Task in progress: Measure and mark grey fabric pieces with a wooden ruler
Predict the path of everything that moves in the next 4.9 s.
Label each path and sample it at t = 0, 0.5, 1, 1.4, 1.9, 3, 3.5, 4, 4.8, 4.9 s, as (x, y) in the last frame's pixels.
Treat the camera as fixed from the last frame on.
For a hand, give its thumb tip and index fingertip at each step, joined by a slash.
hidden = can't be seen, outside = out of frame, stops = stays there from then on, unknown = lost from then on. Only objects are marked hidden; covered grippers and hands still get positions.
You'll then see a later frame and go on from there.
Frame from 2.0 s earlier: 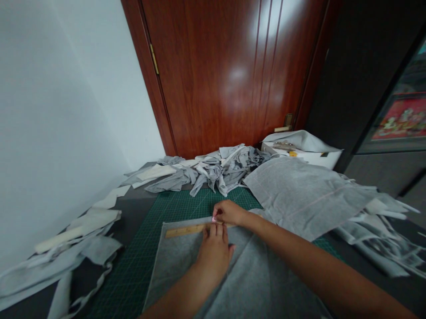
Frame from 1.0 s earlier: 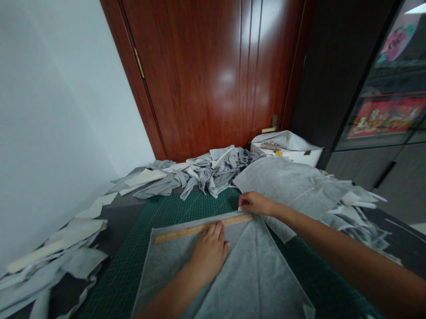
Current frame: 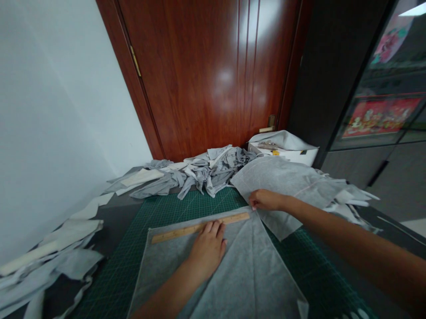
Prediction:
wooden ruler: (202, 228) (202, 228) (202, 228) (204, 219) (196, 210) (198, 216) (201, 229) (204, 249) (206, 272) (207, 273)
pink tailor's chalk: (253, 207) (238, 218) hidden hidden hidden hidden hidden hidden hidden hidden
grey rectangular fabric piece: (213, 269) (213, 269) (213, 269) (211, 255) (207, 243) (205, 244) stops
left hand: (226, 240)/(226, 225) (226, 242)/(227, 226) (181, 222)/(186, 220) (158, 220)/(162, 224) (199, 215)/(206, 210) (206, 217)/(213, 218) (208, 230)/(215, 230) (211, 253)/(221, 248) (217, 279)/(230, 270) (217, 282)/(231, 272)
right hand: (255, 207)/(255, 210) (238, 214)/(241, 218) (250, 206)/(243, 208) (245, 200)/(243, 202) (222, 199)/(217, 200) stops

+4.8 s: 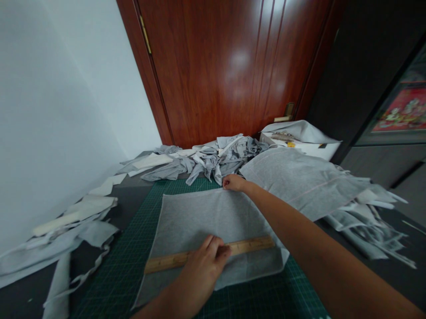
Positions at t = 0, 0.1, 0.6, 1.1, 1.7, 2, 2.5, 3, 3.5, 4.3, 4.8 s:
wooden ruler: (211, 253) (212, 254) (213, 267) (212, 265) (208, 257) stops
left hand: (221, 261)/(235, 255) (221, 264)/(235, 256) (224, 273)/(236, 264) (182, 220)/(189, 213) (165, 198)/(165, 201) (181, 209)/(182, 209) (200, 264)/(206, 254) (201, 262)/(212, 256) (200, 262)/(212, 258) (209, 265)/(218, 252) (166, 208)/(168, 207)
right hand: (226, 189)/(223, 188) (226, 189)/(223, 188) (226, 188)/(223, 188) (231, 184)/(228, 185) (259, 201)/(253, 197) (248, 224)/(243, 224) (250, 242)/(244, 246) (255, 231)/(249, 235) (254, 232)/(249, 236) (253, 230)/(247, 236) (253, 223)/(247, 225)

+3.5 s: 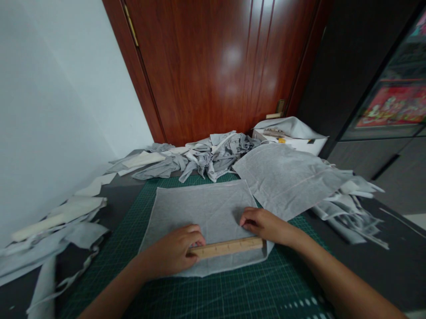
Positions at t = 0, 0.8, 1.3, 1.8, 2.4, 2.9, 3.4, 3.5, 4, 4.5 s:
wooden ruler: (202, 253) (202, 253) (203, 253) (203, 253) (206, 232) stops
pink tailor's chalk: hidden hidden hidden hidden hidden hidden (205, 202) (201, 205) (228, 187) (232, 190)
grey rectangular fabric piece: (203, 221) (203, 221) (203, 221) (203, 222) (203, 210) stops
left hand: (192, 257)/(204, 253) (201, 260)/(210, 247) (158, 207)/(160, 206) (160, 195)/(159, 199) (160, 187)/(160, 189) (188, 217)/(192, 221) (221, 260)/(214, 234) (217, 257)/(212, 234) (214, 262)/(212, 237) (216, 266)/(218, 238)
right hand: (246, 226)/(241, 230) (244, 224)/(239, 229) (245, 217)/(239, 219) (241, 192)/(234, 186) (236, 183)/(231, 178) (228, 184)/(217, 179) (203, 201)/(203, 201) (199, 205)/(202, 207) (224, 190)/(228, 191) (230, 191)/(233, 191)

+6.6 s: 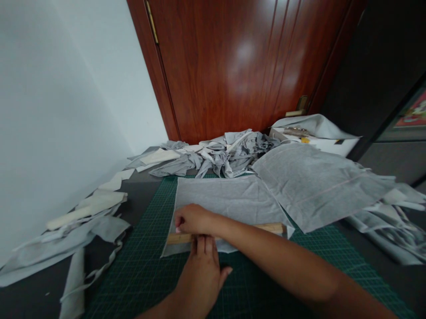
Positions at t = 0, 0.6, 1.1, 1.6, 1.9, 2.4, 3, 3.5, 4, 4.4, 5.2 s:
wooden ruler: (225, 233) (225, 233) (225, 233) (225, 233) (225, 233) (225, 233) (225, 233) (225, 233) (225, 233) (225, 233) (220, 245)
pink tailor's chalk: (178, 230) (226, 224) (266, 207) (237, 219) (227, 222) (265, 220) (282, 196) (281, 206) (276, 218) (289, 204) (271, 209)
grey rectangular fabric piece: (222, 208) (222, 208) (222, 208) (222, 208) (222, 208) (222, 208) (222, 208) (222, 208) (222, 208) (222, 208) (216, 217)
left hand: (227, 263)/(213, 237) (219, 260)/(211, 236) (222, 260)/(223, 235) (266, 262)/(252, 234) (268, 262)/(253, 234) (268, 261)/(255, 234) (269, 260)/(257, 232) (263, 257)/(255, 233) (263, 255)/(255, 232) (261, 254)/(257, 232) (251, 244)/(248, 241)
right hand: (178, 231)/(177, 230) (229, 225)/(226, 228) (266, 209)/(265, 211) (239, 221)/(236, 221) (230, 224)/(227, 224) (267, 220)/(263, 223) (284, 197)/(282, 199) (279, 206)/(282, 210) (278, 218)/(277, 221) (289, 204)/(289, 207) (273, 209)/(269, 209)

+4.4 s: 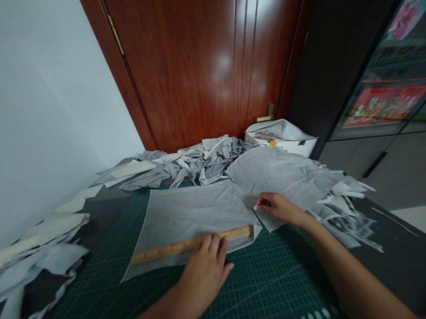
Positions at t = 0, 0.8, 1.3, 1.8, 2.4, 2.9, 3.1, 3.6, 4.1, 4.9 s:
wooden ruler: (195, 244) (189, 259) (186, 271) (201, 257) (216, 228) (234, 235) (236, 235) (234, 235) (236, 239) (238, 239)
pink tailor's chalk: (256, 207) (240, 215) (239, 215) (247, 223) (261, 237) (260, 236) (262, 235) (249, 211) (246, 216) (246, 216)
grey rectangular fabric piece: (193, 220) (188, 230) (186, 237) stops
left hand: (230, 263)/(227, 240) (219, 254)/(218, 251) (214, 268)/(221, 262) (204, 268)/(225, 252) (235, 243)/(235, 249) (251, 257)/(247, 257) (256, 258)/(256, 256) (227, 211)/(226, 197) (229, 213)/(228, 201) (234, 219)/(231, 202)
right hand: (256, 208)/(257, 210) (241, 215)/(238, 215) (239, 214)/(240, 216) (245, 224)/(247, 222) (260, 241)/(259, 237) (261, 239)/(256, 237) (262, 237)/(257, 236) (249, 213)/(249, 213) (246, 218)/(247, 217) (247, 218)/(247, 217)

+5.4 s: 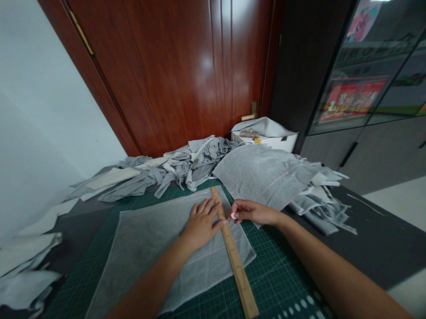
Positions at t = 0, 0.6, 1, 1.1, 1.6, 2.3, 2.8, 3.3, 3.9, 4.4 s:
pink tailor's chalk: (234, 215) (233, 215) (233, 216) (234, 215) (234, 216) (234, 216) (234, 215) (234, 216) (229, 197) (219, 186)
right hand: (233, 217)/(235, 216) (232, 217)/(235, 216) (233, 217)/(235, 217) (233, 218)/(235, 217) (233, 218)/(235, 217) (233, 218)/(235, 217) (233, 218)/(235, 217) (232, 218)/(235, 217) (225, 196)/(230, 198) (217, 185)/(216, 186)

